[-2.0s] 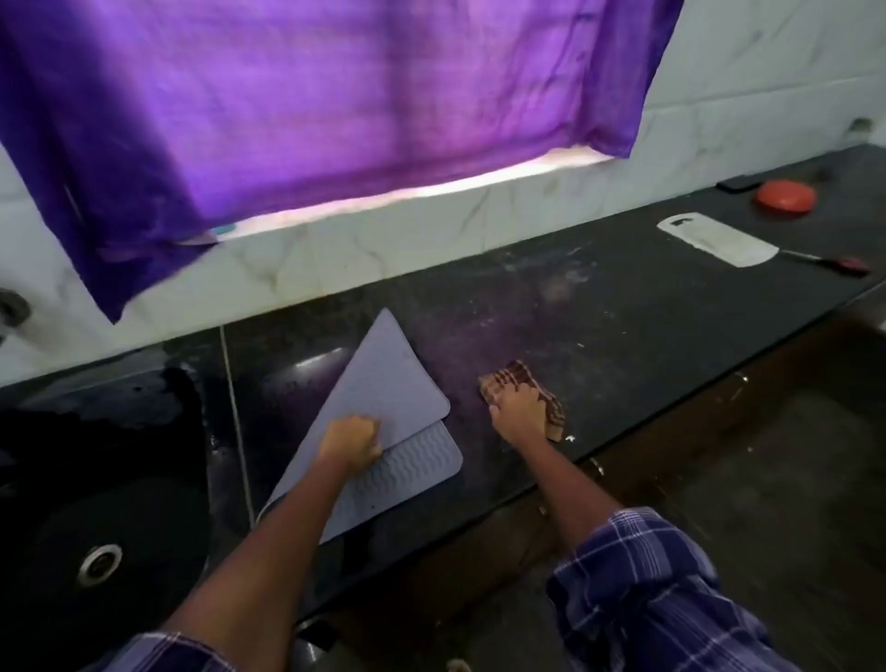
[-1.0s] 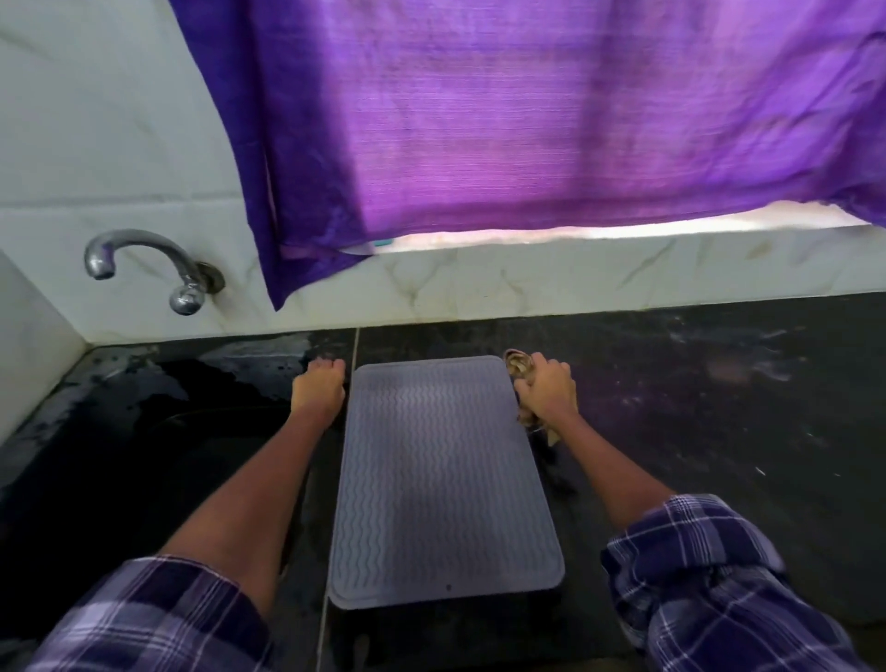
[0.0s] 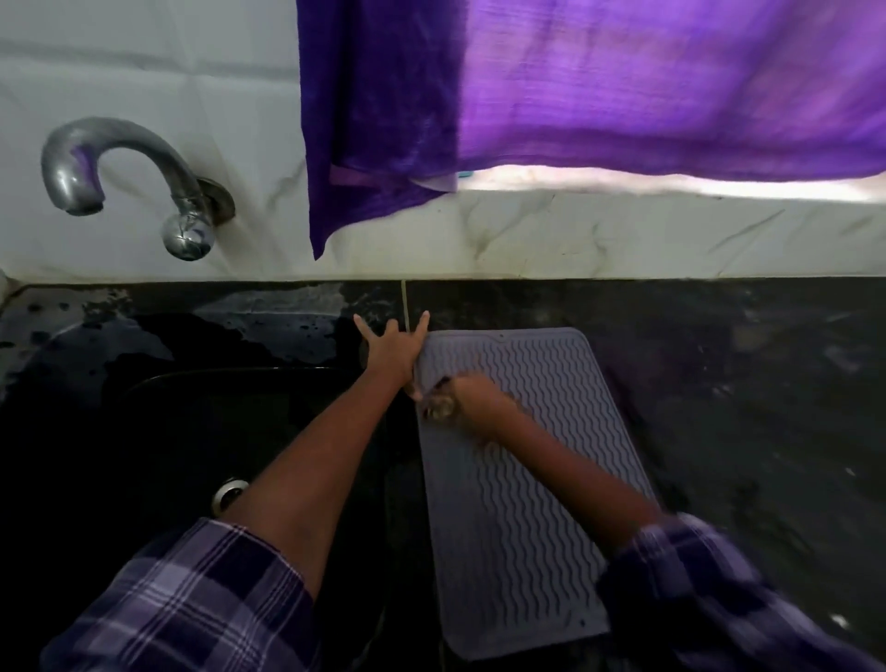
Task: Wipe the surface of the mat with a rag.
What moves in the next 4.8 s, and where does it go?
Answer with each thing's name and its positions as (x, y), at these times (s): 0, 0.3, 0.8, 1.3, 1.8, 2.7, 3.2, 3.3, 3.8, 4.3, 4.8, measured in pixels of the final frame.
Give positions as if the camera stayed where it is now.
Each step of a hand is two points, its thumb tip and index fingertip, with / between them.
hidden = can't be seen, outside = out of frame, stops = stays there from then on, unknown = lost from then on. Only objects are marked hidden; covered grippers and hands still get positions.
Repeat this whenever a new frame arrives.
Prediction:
brown checked rag: (460, 412) (456, 355) (455, 348) (453, 357) (461, 405) (484, 516) (485, 508) (511, 599) (508, 628) (549, 652) (543, 511)
left hand: (416, 393)/(422, 310) (411, 341)/(424, 296) (402, 340)/(416, 298) (405, 347)/(420, 310) (412, 358)/(422, 349) (426, 417)/(422, 407) (421, 453)/(420, 450) (423, 457)/(422, 452) (438, 503)/(433, 478) (447, 505)/(446, 437) (448, 482)/(437, 425)
right hand: (448, 413)/(445, 397) (442, 352)/(438, 339) (440, 351)/(435, 336) (432, 365)/(431, 354) (445, 404)/(444, 403) (454, 527)/(446, 508) (456, 511)/(452, 494) (479, 613)/(469, 586) (486, 659)/(470, 625) (519, 655)/(508, 624) (528, 521)/(521, 509)

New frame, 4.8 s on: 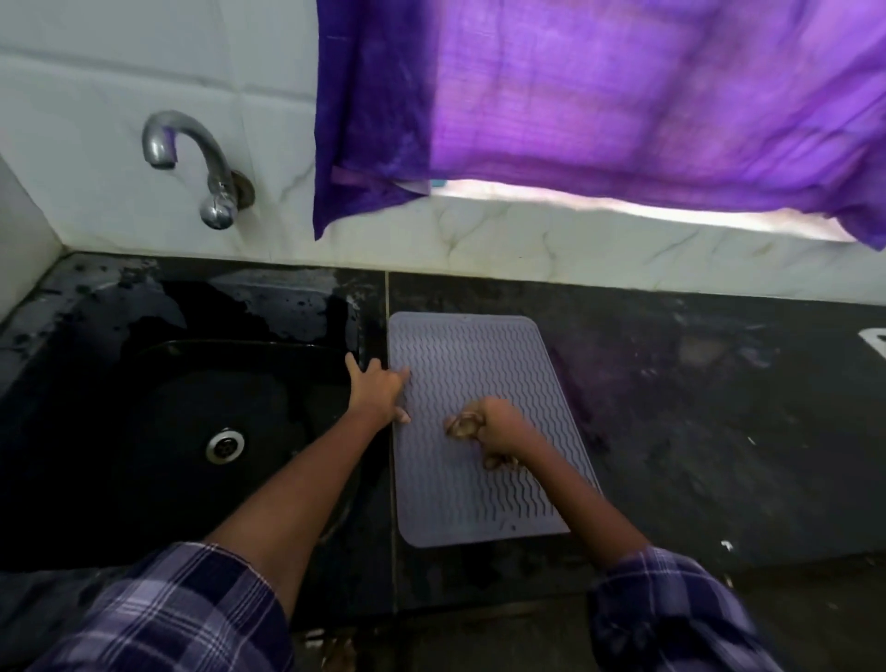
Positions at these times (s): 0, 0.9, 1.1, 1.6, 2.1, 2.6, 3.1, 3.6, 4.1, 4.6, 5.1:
brown checked rag: (482, 434) (457, 359) (445, 314) (436, 336) (446, 359) (454, 391) (453, 419) (462, 445) (480, 487) (476, 521) (487, 530)
left hand: (409, 416)/(404, 374) (403, 361)/(403, 303) (402, 361)/(401, 298) (402, 361)/(402, 295) (402, 360)/(401, 299) (400, 361)/(397, 299) (398, 364)/(389, 317) (400, 393)/(397, 325) (400, 396)/(392, 342) (401, 448)/(399, 363) (408, 470)/(411, 382)
right hand: (469, 439)/(465, 434) (425, 354)/(431, 349) (423, 314)/(427, 315) (422, 335)/(422, 336) (426, 357)/(429, 359) (427, 393)/(431, 396) (430, 425)/(436, 424) (449, 449)/(446, 447) (445, 488)/(449, 477) (450, 521)/(446, 501) (461, 534)/(453, 510)

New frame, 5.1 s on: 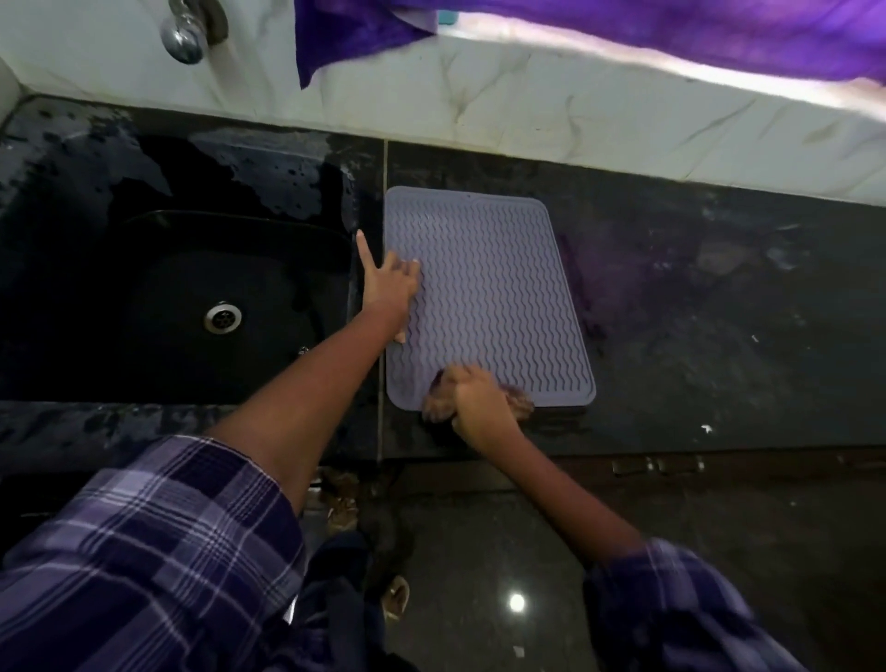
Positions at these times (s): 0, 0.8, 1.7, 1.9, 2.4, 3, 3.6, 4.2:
brown checked rag: (473, 399) (444, 393) (487, 243) (481, 196) (480, 249) (469, 284) (470, 281) (462, 293)
left hand: (400, 343)/(406, 255) (401, 339)/(408, 257) (404, 270)/(393, 241) (407, 242)/(411, 198) (406, 239)/(407, 208) (406, 242)/(404, 213) (406, 232)/(399, 217) (410, 286)/(406, 238)
right hand: (448, 400)/(442, 381) (430, 402)/(412, 385) (481, 252)/(475, 245) (475, 189)/(469, 186) (460, 254)/(461, 256) (451, 286)/(451, 287) (450, 279)/(447, 283) (448, 291)/(441, 292)

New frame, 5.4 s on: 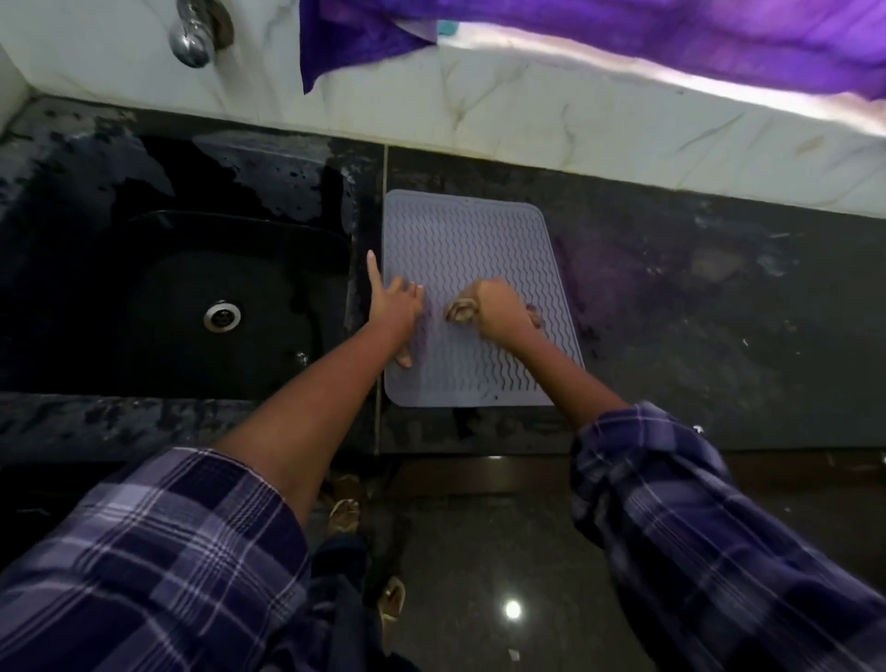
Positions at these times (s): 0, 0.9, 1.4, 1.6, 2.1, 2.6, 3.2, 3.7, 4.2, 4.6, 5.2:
brown checked rag: (487, 312) (524, 356) (490, 204) (490, 224) (481, 220) (495, 226) (502, 260) (508, 306) (503, 328) (511, 361) (527, 241)
left hand: (407, 359)/(408, 286) (413, 364)/(415, 271) (438, 256)/(426, 220) (438, 256)/(423, 221) (439, 257)/(424, 220) (440, 261)/(427, 222) (446, 314)/(448, 254) (440, 347)/(442, 259) (440, 345)/(427, 263) (465, 338)/(434, 294) (464, 252)/(456, 215)
right hand: (468, 318)/(469, 311) (499, 349)/(498, 346) (480, 195)/(473, 193) (472, 209)/(472, 209) (460, 213)/(462, 212) (473, 217)/(477, 216) (481, 251)/(483, 251) (494, 305)/(490, 307) (488, 335)/(480, 333) (510, 365)/(498, 361) (526, 250)/(517, 236)

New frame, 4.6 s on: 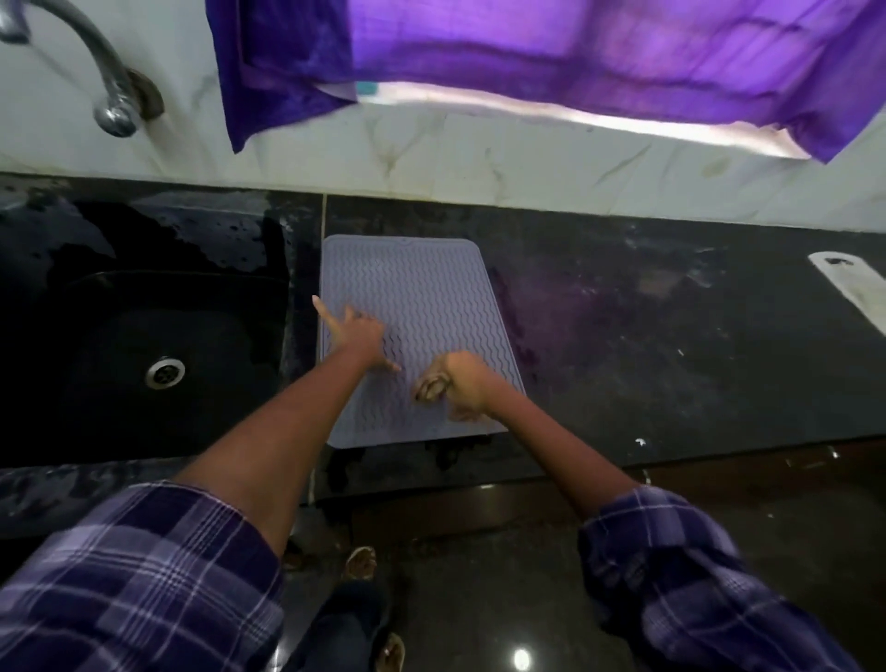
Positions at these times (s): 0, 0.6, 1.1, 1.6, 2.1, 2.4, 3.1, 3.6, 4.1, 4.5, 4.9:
brown checked rag: (447, 389) (460, 272) (447, 275) (440, 270) (446, 274) (467, 338) (457, 336) (476, 400) (467, 393) (489, 309) (463, 245)
left hand: (401, 371)/(370, 330) (402, 288)/(392, 254) (406, 291)/(397, 249) (406, 291)/(396, 251) (406, 293)/(398, 249) (406, 295)/(397, 261) (403, 355)/(404, 289) (401, 368)/(408, 295) (404, 369)/(401, 296) (415, 303)/(406, 261) (417, 290)/(410, 254)
right hand: (445, 393)/(435, 391) (459, 281)/(451, 268) (426, 271)/(431, 269) (418, 262)/(421, 262) (434, 274)/(434, 272) (453, 342)/(450, 345) (437, 338)/(447, 340) (454, 395)/(452, 398) (450, 389)/(446, 388) (485, 314)/(471, 308) (446, 236)/(440, 236)

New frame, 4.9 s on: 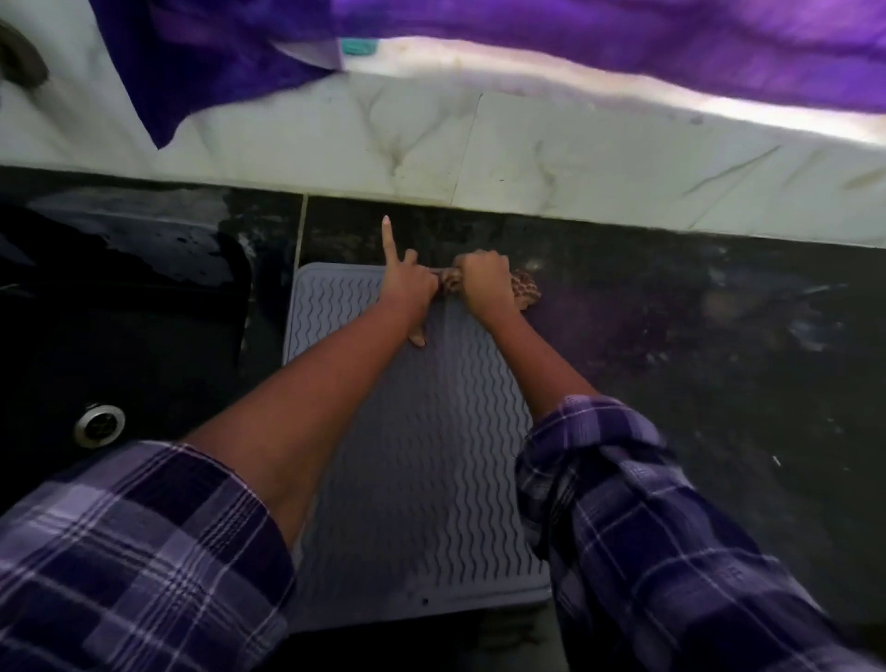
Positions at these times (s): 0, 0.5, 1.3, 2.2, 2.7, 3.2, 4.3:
brown checked rag: (489, 285) (498, 313) (493, 377) (505, 453) (516, 558) (532, 479) (498, 282)
left hand: (420, 348)/(416, 290) (422, 343)/(421, 283) (423, 345)/(423, 282) (446, 424)/(441, 353) (439, 440)/(448, 378) (441, 371)/(432, 316) (446, 353)/(451, 243)
right hand: (466, 273)/(458, 267) (478, 309)/(479, 306) (474, 380)/(465, 379) (491, 458)/(484, 463) (498, 560)/(483, 548) (526, 479)/(506, 477) (479, 281)/(467, 272)

